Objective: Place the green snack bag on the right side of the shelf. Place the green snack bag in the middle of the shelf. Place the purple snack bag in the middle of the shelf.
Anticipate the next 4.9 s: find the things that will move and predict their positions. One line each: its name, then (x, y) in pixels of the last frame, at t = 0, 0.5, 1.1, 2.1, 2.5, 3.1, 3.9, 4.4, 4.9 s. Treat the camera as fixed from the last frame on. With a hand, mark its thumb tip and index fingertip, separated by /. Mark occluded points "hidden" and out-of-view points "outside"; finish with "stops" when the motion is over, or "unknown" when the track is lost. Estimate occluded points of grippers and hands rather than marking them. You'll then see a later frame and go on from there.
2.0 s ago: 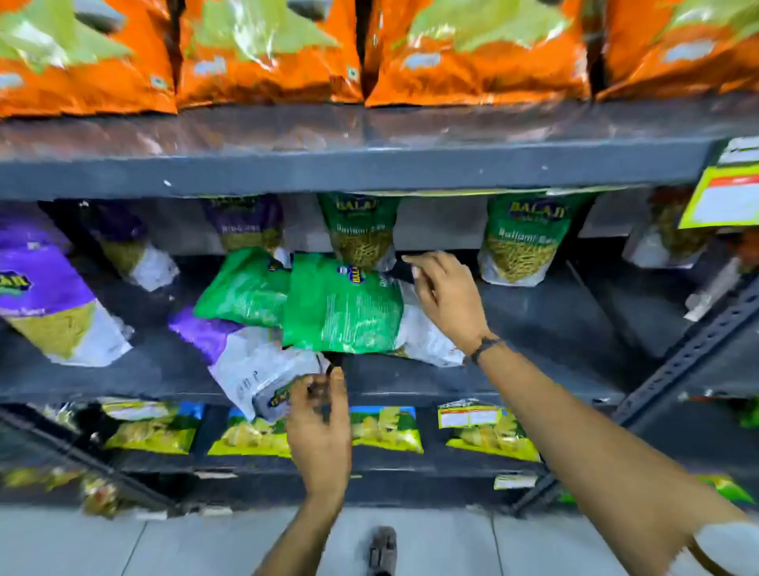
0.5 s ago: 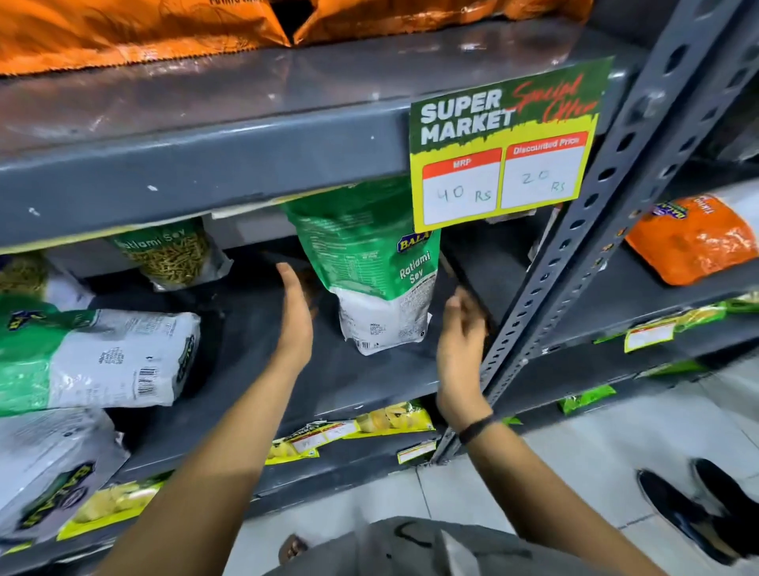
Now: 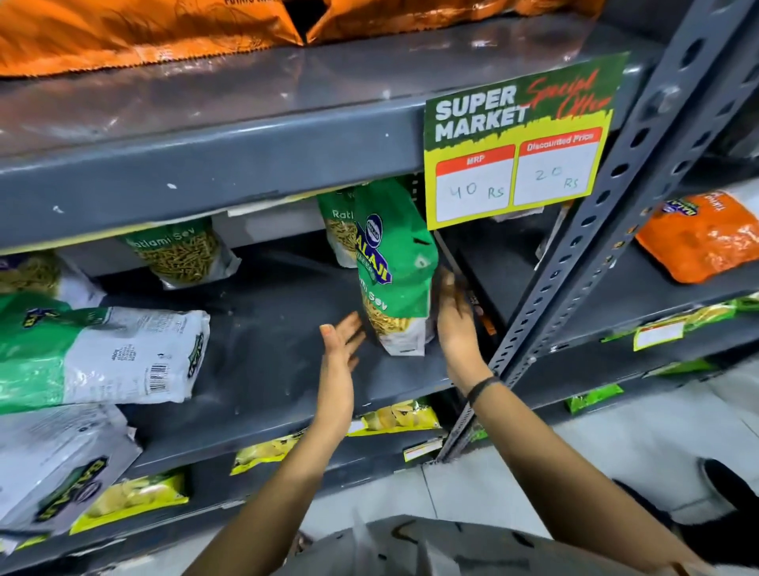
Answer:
green Balaji Ratlami Sev bag: (395, 267) (397, 259) (344, 317) stops
green Balaji Ratlami Sev bag: (83, 354) (83, 354) (83, 354) (195, 292) (208, 291) (192, 298) (169, 295) (146, 291) (146, 291)
purple Balaji Aloo Sev bag: (59, 467) (59, 467) (59, 467) (59, 467) (59, 467) (59, 467) (59, 467) (59, 467) outside
left hand: (323, 325)/(360, 310) (322, 257)/(357, 247) (94, 399)/(116, 377) (6, 276)/outside (50, 269)/(50, 267) (53, 354)/(129, 323) (24, 312)/(111, 294) outside outside
right hand: (447, 275)/(442, 271) (468, 304)/(446, 301) (298, 319)/(288, 310) (192, 301)/(206, 293) (219, 317)/(237, 299) (220, 320)/(233, 308) (237, 313)/(238, 306) (56, 416)/(60, 395) outside/(24, 389)

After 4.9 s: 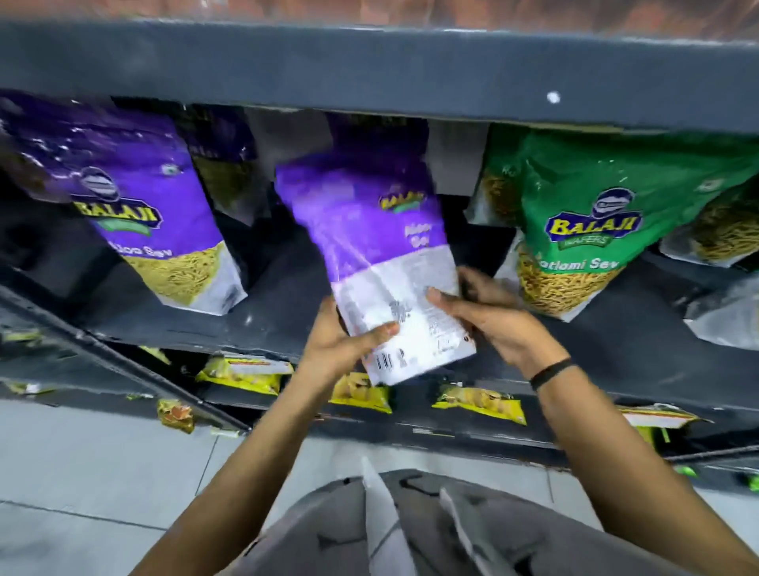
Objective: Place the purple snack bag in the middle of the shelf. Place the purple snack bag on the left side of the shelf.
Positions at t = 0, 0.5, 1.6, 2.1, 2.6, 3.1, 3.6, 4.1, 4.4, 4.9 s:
purple Balaji Aloo Sev bag: (379, 261) (370, 220) (383, 229) (367, 218) (372, 220) (364, 222) (364, 222) (364, 222) (364, 222) (379, 221)
purple Balaji Aloo Sev bag: (136, 211) (136, 211) (136, 211) (136, 211) (136, 211) (136, 211) (161, 208) (162, 206) (138, 206) (138, 206)
left hand: (399, 334)/(378, 294) (351, 308)/(336, 272) (322, 206)/(355, 214) (300, 259)/(328, 256) (355, 314)/(339, 268) (296, 317)/(286, 305) (192, 311)/(160, 263) (186, 309)/(162, 269) (180, 328)/(160, 300) (339, 333)/(324, 269)
right hand: (428, 298)/(430, 278) (383, 307)/(419, 270) (421, 305)/(411, 302) (425, 252)/(415, 255) (366, 316)/(414, 282) (377, 325)/(406, 310) (218, 315)/(259, 277) (196, 303)/(239, 276) (261, 305)/(292, 302) (363, 325)/(416, 284)

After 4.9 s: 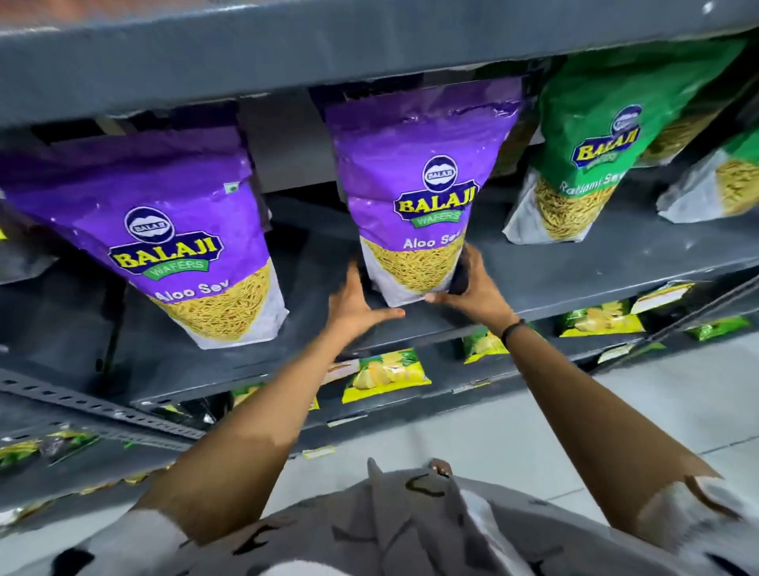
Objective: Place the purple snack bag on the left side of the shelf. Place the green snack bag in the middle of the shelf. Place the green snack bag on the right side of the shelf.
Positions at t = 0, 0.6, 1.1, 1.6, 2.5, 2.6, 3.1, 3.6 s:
green Balaji Ratlami Sev bag: (717, 184) (717, 184) (717, 184) (717, 184) (717, 184) (717, 184) (717, 184) (758, 131)
green Balaji Ratlami Sev bag: (601, 145) (601, 145) (601, 145) (589, 143) (602, 178) (608, 177) (622, 176) (622, 176)
purple Balaji Aloo Sev bag: (423, 192) (417, 202) (407, 211) stops
left hand: (403, 313)/(360, 261) (407, 309)/(370, 272) (433, 321)/(420, 317) (552, 249)/(495, 210) (566, 273)/(512, 240) (574, 274)/(520, 248) (700, 228)/(673, 215) (727, 175)/(692, 180)
right hand: (423, 298)/(453, 247) (428, 302)/(452, 262) (522, 279)/(555, 245) (570, 242)/(589, 198) (592, 267)/(595, 225) (599, 269)/(599, 224) outside outside

